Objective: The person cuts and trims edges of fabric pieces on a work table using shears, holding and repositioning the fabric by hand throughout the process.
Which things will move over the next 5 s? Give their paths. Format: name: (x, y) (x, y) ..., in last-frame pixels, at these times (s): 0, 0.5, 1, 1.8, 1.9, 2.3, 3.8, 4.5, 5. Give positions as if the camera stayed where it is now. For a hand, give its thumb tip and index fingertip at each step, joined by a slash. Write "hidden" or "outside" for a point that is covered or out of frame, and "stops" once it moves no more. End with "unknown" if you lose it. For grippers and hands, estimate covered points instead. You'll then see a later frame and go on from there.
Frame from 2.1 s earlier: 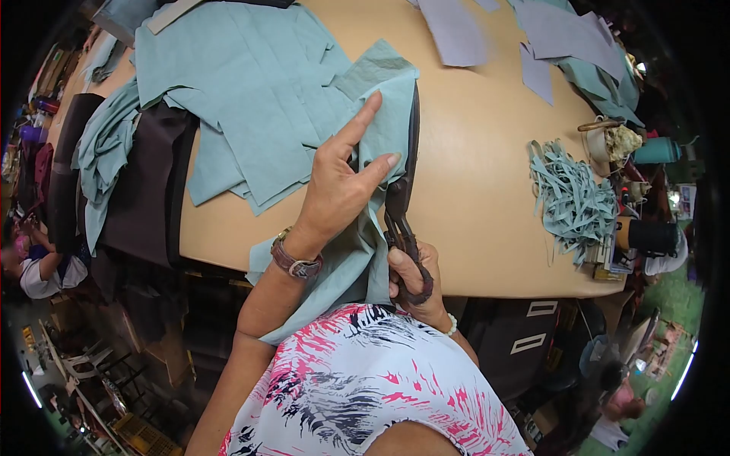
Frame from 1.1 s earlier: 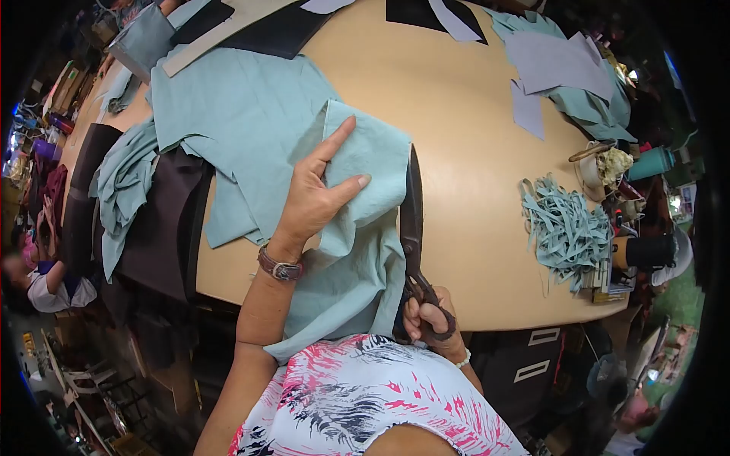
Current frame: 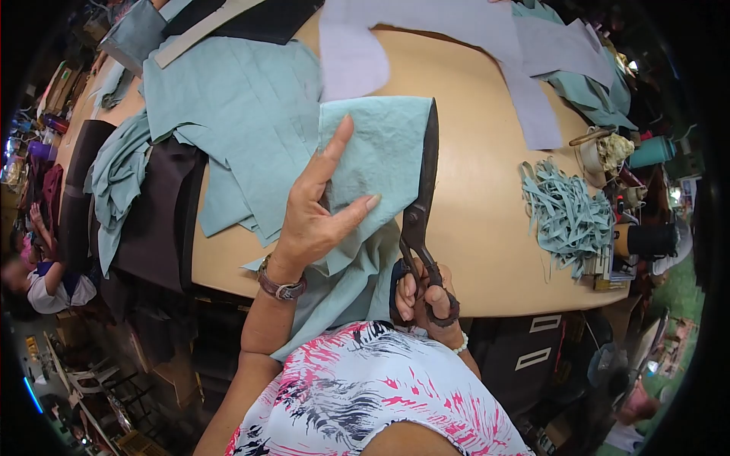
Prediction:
large black shears: (419, 212) (416, 212) (410, 216) (404, 236) (405, 234) (412, 226) (413, 225) (424, 198) (418, 203)
teal fabric panel: (363, 228) (362, 226) (352, 232) (348, 229) (349, 230) (358, 234) (363, 231) (366, 225) (365, 224)
left hand: (371, 201)/(347, 123) (370, 197)/(346, 119) (346, 160)/(331, 118) (355, 165)/(328, 96) (357, 168)/(330, 94) (368, 189)/(343, 107) (372, 190)/(354, 109) (373, 197)/(357, 114) (375, 193)/(358, 115)
right hand: (431, 293)/(411, 291) (409, 288)/(411, 294) (399, 289)/(407, 295) (408, 319)/(403, 310) (409, 317)/(402, 307) (415, 311)/(406, 300) (412, 309)/(403, 297) (411, 276)/(404, 274) (393, 268)/(403, 278)

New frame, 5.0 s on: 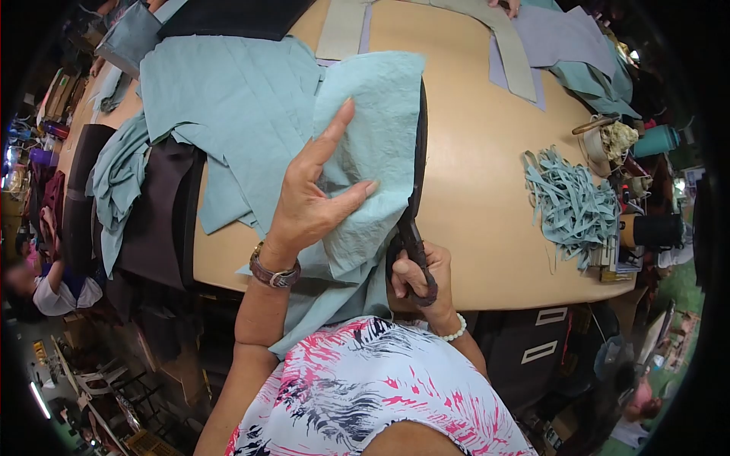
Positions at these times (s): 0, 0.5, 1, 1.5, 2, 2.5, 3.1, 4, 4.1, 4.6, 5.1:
large black shears: (416, 194) (407, 159) (406, 158) (435, 172) (428, 243) (413, 231) (412, 231) (421, 236) (421, 237) (404, 226) (406, 227)
teal fabric panel: (360, 217) (352, 212) (349, 211) (332, 217) (319, 243) (316, 258) (313, 256) (316, 251) (315, 251) (322, 260) (327, 260)
left hand: (370, 184)/(350, 105) (348, 152)/(329, 89) (346, 159)/(328, 96) (272, 114)/(273, 69) (298, 187)/(314, 158) (304, 206)/(326, 174) (301, 207)/(321, 171) (303, 201)/(321, 165) (301, 202)/(322, 167) (313, 215)/(335, 179) (319, 216)/(343, 183)
right hand: (392, 261)/(403, 271) (397, 235)/(396, 241) (388, 228)/(397, 237) (439, 232)/(445, 240) (458, 327)/(457, 294) (450, 317)/(457, 283) (444, 314)/(457, 282) (444, 311)/(465, 290) (450, 317)/(465, 292) (436, 316)/(453, 288) (434, 312)/(454, 290)

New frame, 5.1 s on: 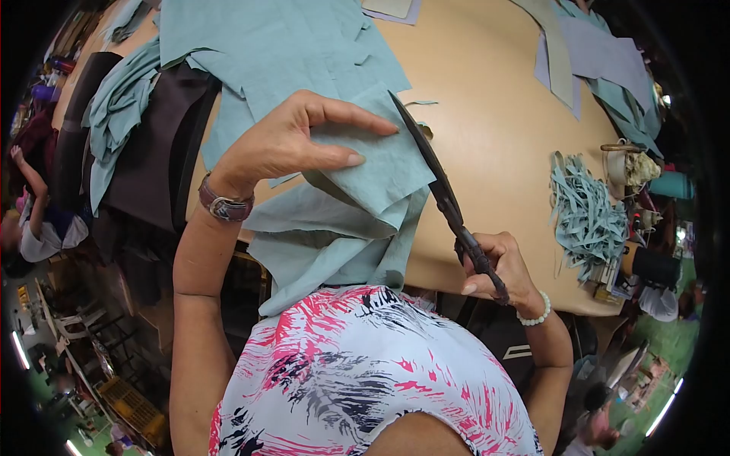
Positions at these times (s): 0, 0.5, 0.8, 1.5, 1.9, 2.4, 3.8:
large black shears: (444, 196) (444, 203) (443, 196) (488, 143) (490, 120) stops
teal fabric panel: (356, 217) (358, 217) (359, 222) (355, 219) (349, 220) (356, 233) (442, 170)
thin teal fabric strip: (425, 130) (425, 130) (425, 130) (425, 130) (401, 124) (454, 158) (531, 183)
left hand: (358, 163)/(389, 132) (356, 163)/(388, 132) (362, 172)/(393, 140) (311, 160)/(323, 162) (288, 165)/(301, 172) (295, 162)/(311, 166) (403, 155)/(424, 138)
right hand: (456, 293)/(476, 274) (454, 288)/(476, 275) (455, 288)/(473, 268) (488, 200)/(505, 200) (405, 133)/(424, 95) (483, 162)/(476, 154) (647, 159)/(630, 127)

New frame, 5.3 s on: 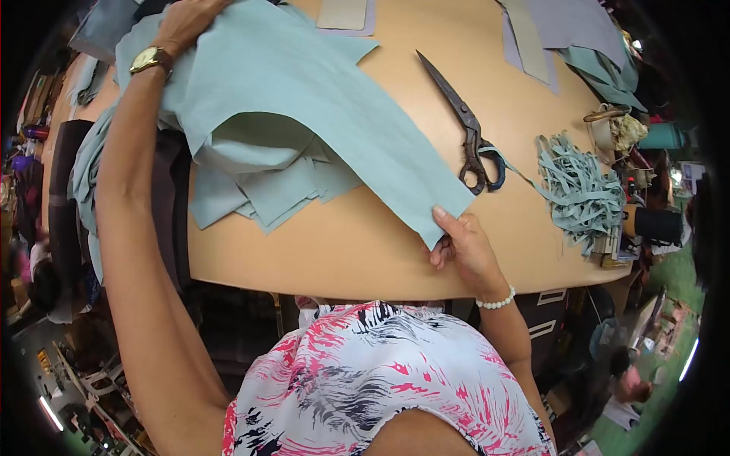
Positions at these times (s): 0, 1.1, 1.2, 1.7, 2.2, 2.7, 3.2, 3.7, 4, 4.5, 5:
large black shears: (468, 121) (468, 121) (468, 121) (468, 121) (468, 121) (468, 121) (488, 173) (557, 67) (598, 76) (490, 203) (469, 291)
teal fabric panel: (306, 97) (294, 70) (295, 77) (296, 92) (296, 97) (319, 118) (318, 131) (326, 125) (324, 114) (318, 132) (323, 140)
thin teal fabric strip: (517, 172) (517, 172) (517, 172) (517, 172) (517, 172) (517, 172) (523, 184) (530, 197) (513, 145) stops
left hand: (216, 8)/outside outside outside (275, 89)/(258, 64) (313, 34)/(293, 14) (318, 89)/(315, 71) (404, 250)/(416, 226) (406, 247)/(419, 223) (409, 234)/(412, 224) (410, 242)/(419, 228) (412, 246)/(421, 234)
right hand: (438, 208)/(428, 237) (413, 226)/(398, 261) (405, 219)/(386, 258) (411, 238)/(396, 278) (359, 224)/(351, 174) (465, 204)/(470, 181) (496, 214)/(497, 207) (538, 104)/(538, 104) (569, 110)/(570, 97) (491, 252)/(502, 253) (476, 350)/(487, 342)

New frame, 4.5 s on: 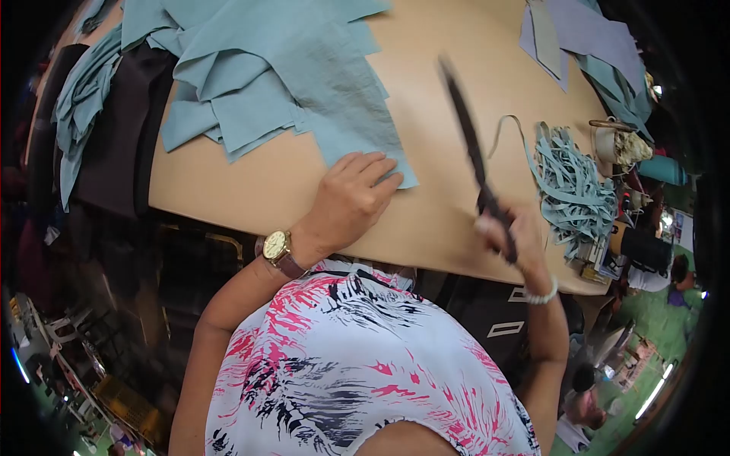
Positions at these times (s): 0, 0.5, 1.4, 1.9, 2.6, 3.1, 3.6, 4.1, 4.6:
large black shears: (479, 171) (442, 262) (431, 248) (430, 251) (427, 239) (426, 240) (426, 245) (421, 237) (418, 236)
teal fabric panel: (306, 57) (310, 67) (322, 77) (323, 78) (333, 83) (335, 91) (337, 92) stops
left hand: (384, 191)/(396, 176) (385, 197)/(397, 184) (385, 203)/(400, 193) (385, 203)/(400, 195) (385, 208)/(401, 203) (384, 213)/(400, 208) unknown
right hand: (474, 220)/(485, 225) (441, 329)/(454, 324) (425, 316)/(441, 311) (424, 317)/(441, 315) (424, 305)/(439, 304) (422, 304)/(436, 303) (419, 305)/(435, 306) (418, 302)/(429, 301) (413, 297)/(423, 296)

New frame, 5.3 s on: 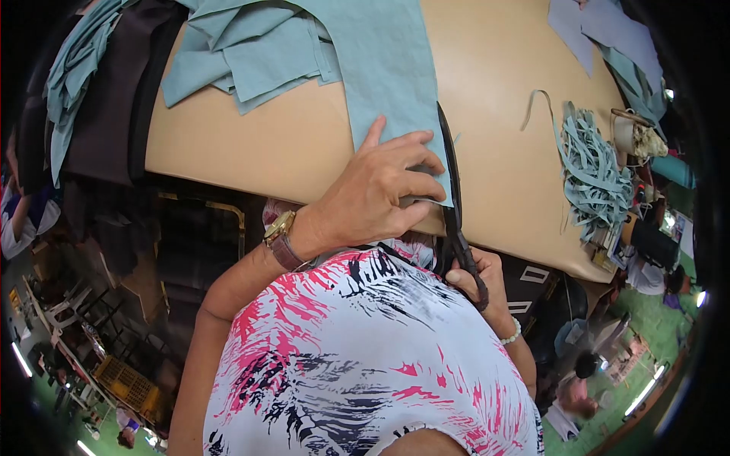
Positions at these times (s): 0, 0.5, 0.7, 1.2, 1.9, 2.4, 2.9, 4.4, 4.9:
large black shears: (453, 209) (454, 203) (453, 190) (448, 193) (448, 193) (447, 197) (445, 184) (458, 176) (478, 119)
teal fabric panel: (376, 36) (369, 25) (365, 22) (366, 26) (366, 31) (372, 34) (370, 31) outside outside
right hand: (443, 273)/(456, 279) (446, 280)/(455, 278) (447, 262)/(452, 262) (448, 257)/(447, 261) (450, 255)/(446, 262) (439, 256)/(443, 264) (454, 250)/(445, 255) (450, 250)/(462, 257) (471, 206)/(479, 216)

